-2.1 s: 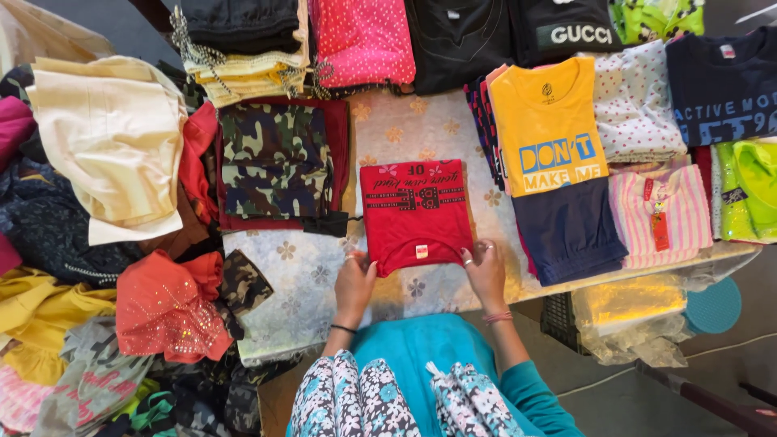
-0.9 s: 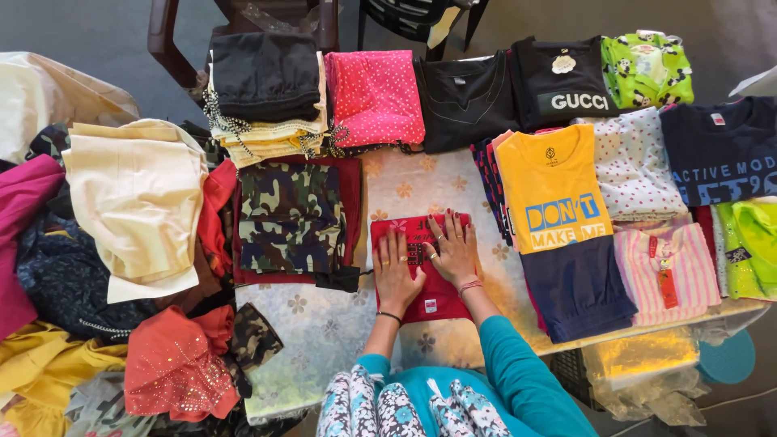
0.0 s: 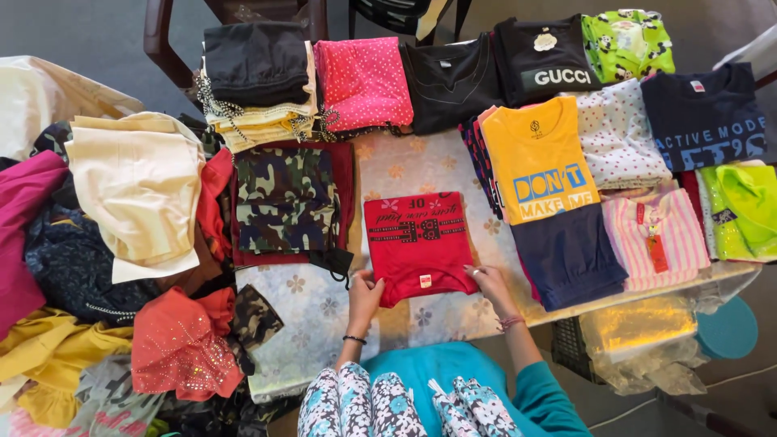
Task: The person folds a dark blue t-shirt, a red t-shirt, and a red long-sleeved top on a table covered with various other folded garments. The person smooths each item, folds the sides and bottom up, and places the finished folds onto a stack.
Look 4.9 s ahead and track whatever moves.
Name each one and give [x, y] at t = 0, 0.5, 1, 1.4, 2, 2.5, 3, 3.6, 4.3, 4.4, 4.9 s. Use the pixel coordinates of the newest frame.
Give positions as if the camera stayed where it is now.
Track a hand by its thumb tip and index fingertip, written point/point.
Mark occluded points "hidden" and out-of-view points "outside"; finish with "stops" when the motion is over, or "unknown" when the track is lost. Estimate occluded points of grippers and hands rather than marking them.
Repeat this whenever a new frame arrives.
red printed t-shirt: [419, 245] [422, 253] [429, 266] [437, 272] [428, 268] [434, 282] [460, 286] [632, 221] [642, 130] [643, 127] [633, 130]
left hand: [382, 280]/[366, 272] [396, 295]/[379, 283] [414, 315]/[408, 330] [395, 253]/[382, 242] [388, 306]/[379, 302] [405, 266]/[392, 251] [431, 265]/[436, 263] [620, 207]/[616, 189] [619, 146]/[608, 143] [619, 145]/[611, 144] [598, 138]/[584, 142]
right hand: [465, 268]/[466, 274] [480, 277]/[471, 274] [446, 299]/[445, 289] [451, 305]/[453, 290] [504, 250]/[488, 247] [460, 300]/[461, 295] [499, 298]/[502, 276] [672, 231]/[675, 213] [687, 127]/[685, 114] [694, 121]/[693, 108] [688, 121]/[687, 113]

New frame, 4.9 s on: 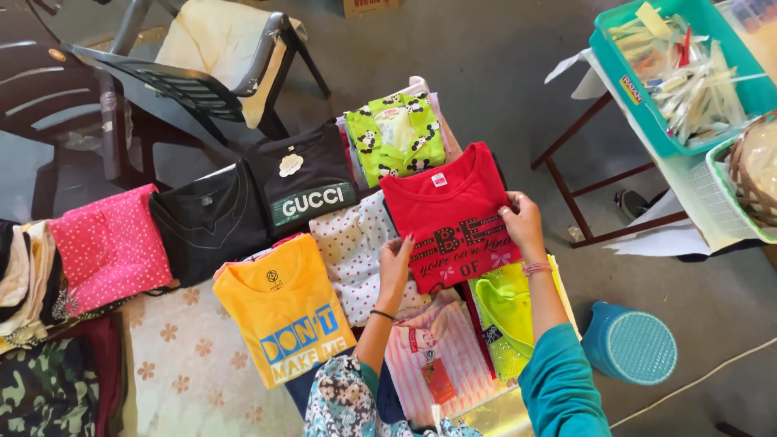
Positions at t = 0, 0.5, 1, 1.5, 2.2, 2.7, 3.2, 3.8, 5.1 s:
left hand: [409, 238]/[404, 239] [407, 212]/[400, 204] [394, 192]/[384, 188] [467, 271]/[443, 233] [425, 387]/[404, 356] [223, 425]/[200, 424] outside outside outside
right hand: [501, 206]/[501, 195] [504, 211]/[506, 200] [500, 210]/[502, 199] [445, 207]/[456, 179] [470, 222]/[477, 200] [412, 307]/[417, 294] outside outside outside

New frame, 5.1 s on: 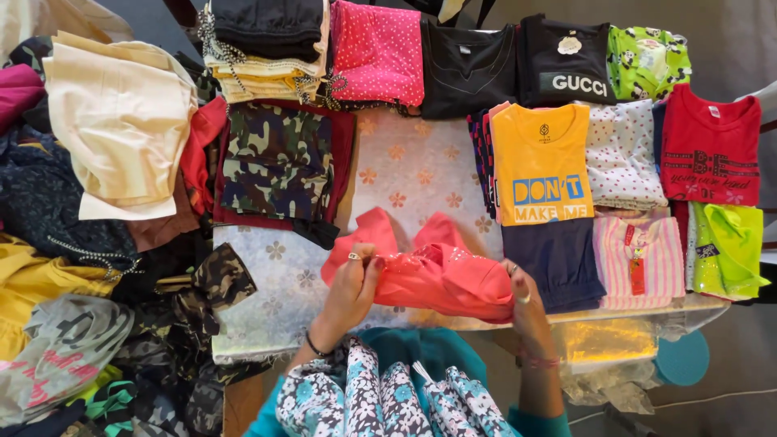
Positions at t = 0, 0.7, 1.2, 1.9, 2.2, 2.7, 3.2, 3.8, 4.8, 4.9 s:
coral-red long-sleeved top with sequins: [425, 272] [448, 290] [450, 204] [388, 209] [381, 213] [381, 214] [383, 217] [388, 245] [336, 230] [339, 234]
left hand: [377, 261]/[374, 252] [408, 284]/[416, 270] [259, 125]/[255, 142] [280, 271]/[266, 269] [321, 276]/[306, 277] [301, 286]/[294, 281] [410, 322]/[394, 270] [386, 318]/[386, 296] [316, 313]/[324, 301] [322, 315]/[329, 306]
right hand: [527, 268]/[502, 276] [521, 291]/[513, 286] [632, 201]/[636, 213] [457, 318]/[460, 307] [448, 318]/[453, 309] [451, 323]/[455, 309] [435, 313]/[436, 299] [437, 327]/[443, 309] [409, 269]/[409, 257] [405, 272]/[405, 259]

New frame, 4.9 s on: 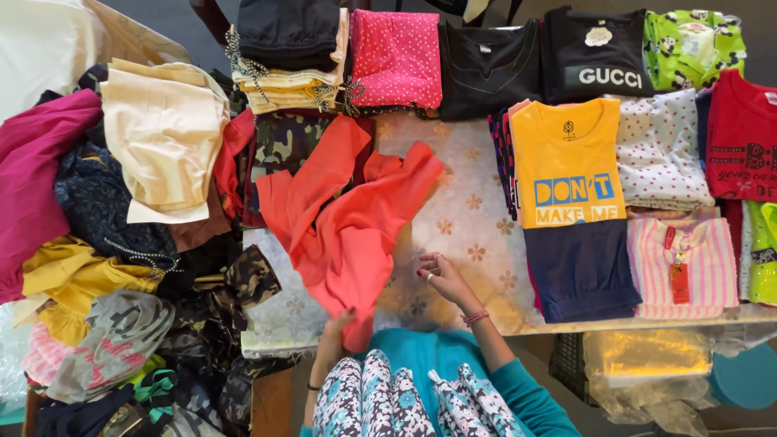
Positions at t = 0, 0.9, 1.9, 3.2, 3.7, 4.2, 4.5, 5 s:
coral-red long-sleeved top with sequins: [348, 235] [384, 274] [383, 250] [396, 123] [392, 210] [387, 254] [389, 245] [387, 245]
left hand: [339, 315]/[346, 307] [262, 298]/[262, 271] [316, 307]/[322, 309] [265, 196]/[273, 213] [323, 291]/[313, 296] [300, 351]/[291, 356] [299, 338]/[278, 337] [365, 296]/[334, 275]
right hand: [420, 271]/[420, 258] [532, 213]/[516, 214] [445, 242]/[446, 228] [600, 196]/[603, 185] [519, 292]/[507, 274] [510, 316]/[501, 310] [500, 258]/[505, 252] [490, 228]/[479, 217]

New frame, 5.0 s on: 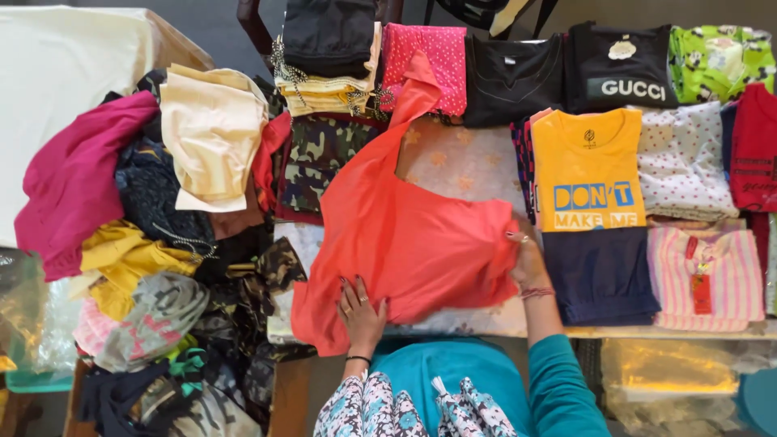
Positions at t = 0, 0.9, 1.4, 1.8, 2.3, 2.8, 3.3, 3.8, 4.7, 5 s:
coral-red long-sleeved top with sequins: [407, 249] [410, 247] [422, 258] [424, 253] [424, 255] [426, 262] [420, 240] [422, 240] [422, 259] [420, 255]
left hand: [384, 297]/[355, 275] [367, 313]/[352, 283] [326, 330]/[299, 322] [340, 334]/[320, 322] [327, 346]/[316, 336] [310, 380]/[311, 383] [316, 244]/[313, 231] [334, 278]/[317, 281] [318, 305]/[314, 297] [316, 303]/[316, 304]
right hand: [509, 235]/[498, 224] [519, 287]/[527, 285] [537, 311]/[538, 312] [536, 308]/[539, 315] [537, 309]/[540, 314] [541, 325]/[544, 321] [553, 274]/[556, 266] [528, 278]/[548, 283] [522, 290]/[546, 275] [541, 287]/[549, 287]

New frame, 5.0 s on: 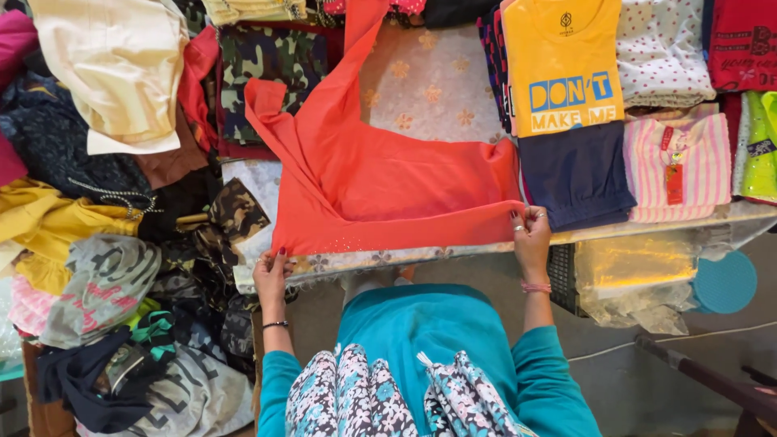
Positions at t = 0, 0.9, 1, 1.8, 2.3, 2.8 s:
left hand: [281, 251]/[281, 251] [280, 252]/[282, 254] [281, 249]/[282, 255] [322, 237]/[312, 238] [270, 124]/[242, 115] [332, 173]/[324, 176]
right hand: [514, 215]/[522, 214] [515, 242]/[522, 238] [513, 243]/[519, 238] [487, 239]/[493, 234] [477, 247]/[487, 238] [462, 222]/[469, 208]

